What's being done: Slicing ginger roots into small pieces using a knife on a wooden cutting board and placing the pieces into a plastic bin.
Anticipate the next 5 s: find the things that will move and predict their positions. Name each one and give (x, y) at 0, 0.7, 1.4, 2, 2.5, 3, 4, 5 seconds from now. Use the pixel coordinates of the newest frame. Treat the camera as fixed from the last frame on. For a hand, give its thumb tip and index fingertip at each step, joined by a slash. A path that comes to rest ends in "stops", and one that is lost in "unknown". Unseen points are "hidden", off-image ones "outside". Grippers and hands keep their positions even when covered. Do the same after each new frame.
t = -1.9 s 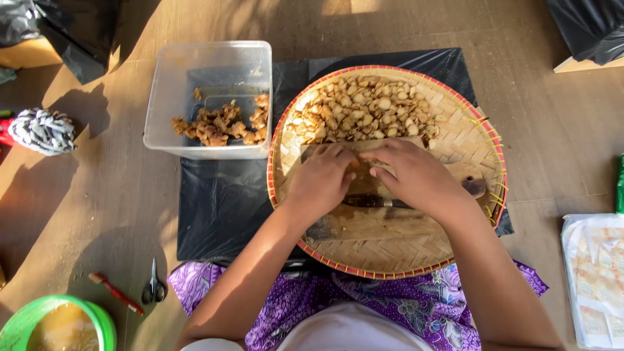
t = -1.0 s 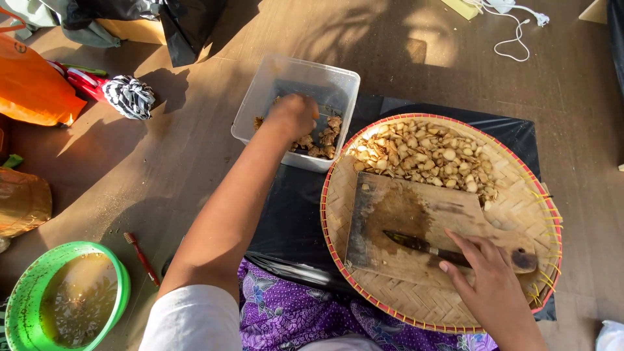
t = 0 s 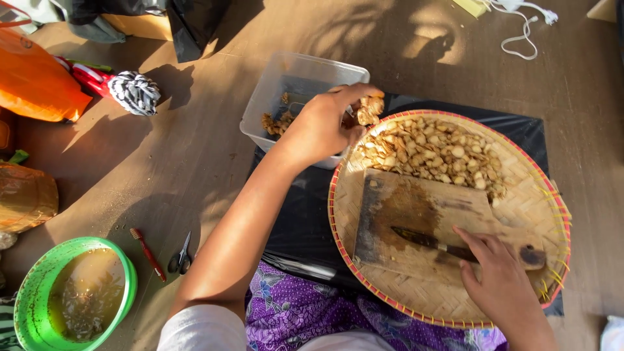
small dark-handled knife: (441, 246) (462, 251) (450, 246) (459, 239) (458, 235) (447, 234) (438, 227) (435, 224)
knobby ginger root: (363, 110) (425, 226) (438, 228) (447, 218) (434, 224) stops
left hand: (354, 134)/(374, 93) (406, 230)/(415, 212) (417, 235)/(430, 213) (435, 218)/(444, 183) (430, 238)/(423, 198) (417, 228)/(429, 208) (416, 226)/(428, 210) (411, 224)/(428, 210)
right hand: (466, 267)/(457, 229) (486, 283)/(475, 262) (463, 275)/(459, 249) (470, 267)/(466, 241) (469, 261)/(466, 236) (457, 257)/(452, 228) (447, 254)/(436, 223) (447, 248)/(436, 217)

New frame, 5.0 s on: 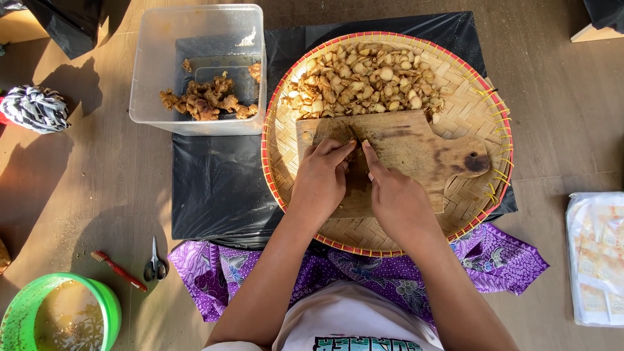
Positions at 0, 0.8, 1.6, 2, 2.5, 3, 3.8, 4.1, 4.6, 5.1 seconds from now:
small dark-handled knife: (366, 156) (373, 161) (372, 164) (364, 154) (371, 164) (369, 160) (377, 163) (371, 161) (365, 153) (371, 163)
right hand: (377, 176)/(365, 149) (391, 193)/(375, 156) (390, 197)/(374, 157) (376, 186)/(364, 148) (386, 196)/(371, 160) (386, 198)/(369, 158) (396, 198)/(379, 158) (392, 196)/(373, 158) (384, 180)/(365, 153) (389, 200)/(371, 158)

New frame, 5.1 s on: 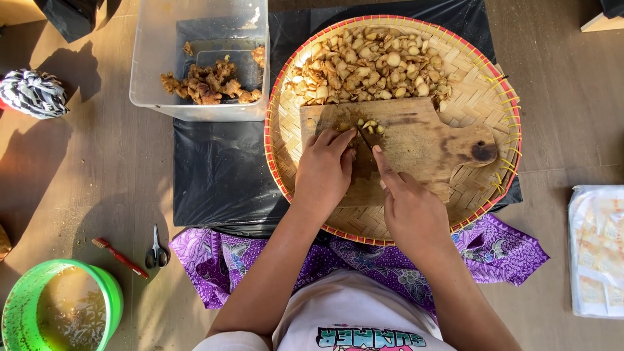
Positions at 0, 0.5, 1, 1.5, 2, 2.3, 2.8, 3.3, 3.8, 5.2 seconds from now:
small dark-handled knife: (375, 153) (366, 148) (366, 150) (383, 143) (386, 145) (380, 148) (379, 148) (376, 151) (374, 149) (363, 138)
right hand: (393, 191)/(375, 148) (377, 175)/(366, 140) (382, 174)/(365, 149) (395, 171)/(380, 139) (396, 173)/(383, 138) (390, 177)/(376, 142) (389, 176)/(375, 143) (386, 180)/(372, 143) (388, 183)/(372, 142) (373, 163)/(361, 133)

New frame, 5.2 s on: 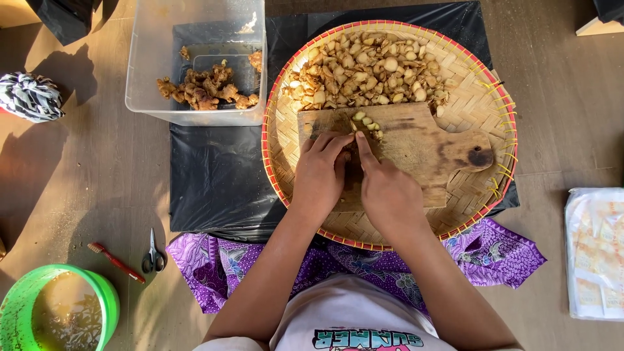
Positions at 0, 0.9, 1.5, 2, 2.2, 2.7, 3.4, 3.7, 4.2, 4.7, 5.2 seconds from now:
small dark-handled knife: (362, 143) (371, 156) (377, 164) (379, 147) (380, 152) (370, 151) (377, 156) (367, 144) (379, 160) (376, 157) (368, 151)
right hand: (372, 168)/(359, 138) (386, 190)/(370, 154) (392, 193)/(377, 166) (391, 176)/(376, 143) (397, 183)/(378, 146) (389, 180)/(370, 151) (394, 189)/(375, 157) (384, 169)/(366, 146) (393, 191)/(377, 160) (386, 187)/(371, 157) (375, 177)/(365, 153)

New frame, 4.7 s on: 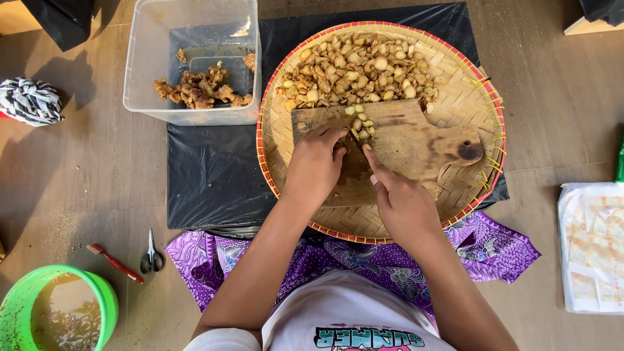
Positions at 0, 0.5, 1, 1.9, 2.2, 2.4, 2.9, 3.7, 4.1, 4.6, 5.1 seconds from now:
small dark-handled knife: (367, 151) (359, 145) (366, 151) (355, 147) (363, 158) (367, 154) (369, 137) (373, 160) (363, 150) stops
left hand: (340, 152)/(345, 133) (340, 149)/(344, 129) (332, 140)/(339, 125) (334, 140)/(341, 131) (334, 138)/(341, 129) (336, 143)/(338, 129) (346, 148)/(348, 130) (336, 157)/(324, 128) (336, 154)/(340, 133) stops
right hand: (376, 180)/(362, 151) (366, 170)/(357, 147) (380, 180)/(366, 149) (367, 175)/(353, 146) (381, 191)/(363, 162) (383, 180)/(367, 152) (380, 168)/(365, 141) (384, 178)/(371, 156) (377, 179)/(363, 147) (375, 181)/(358, 145) (376, 184)/(362, 156)

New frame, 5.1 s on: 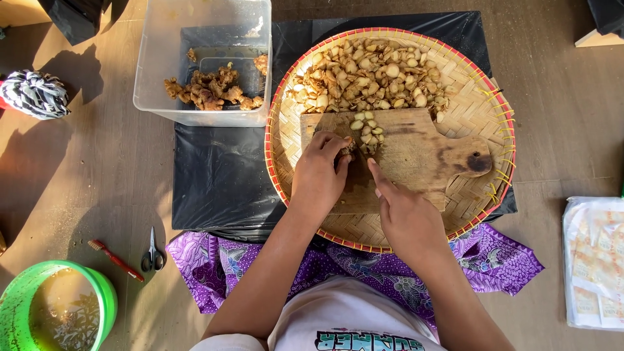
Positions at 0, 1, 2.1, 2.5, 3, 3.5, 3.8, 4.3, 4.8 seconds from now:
small dark-handled knife: (371, 164) (353, 143) (367, 158) (361, 153) (366, 159) (355, 146) (372, 169) (358, 155) (373, 167)
right hand: (384, 194)/(370, 165) (364, 167)/(352, 143) (380, 189)/(365, 154) (371, 177)/(357, 151) (378, 189)/(362, 156) (364, 169)/(351, 143) (387, 195)/(375, 169) (367, 179)/(355, 154) (386, 195)/(373, 169)

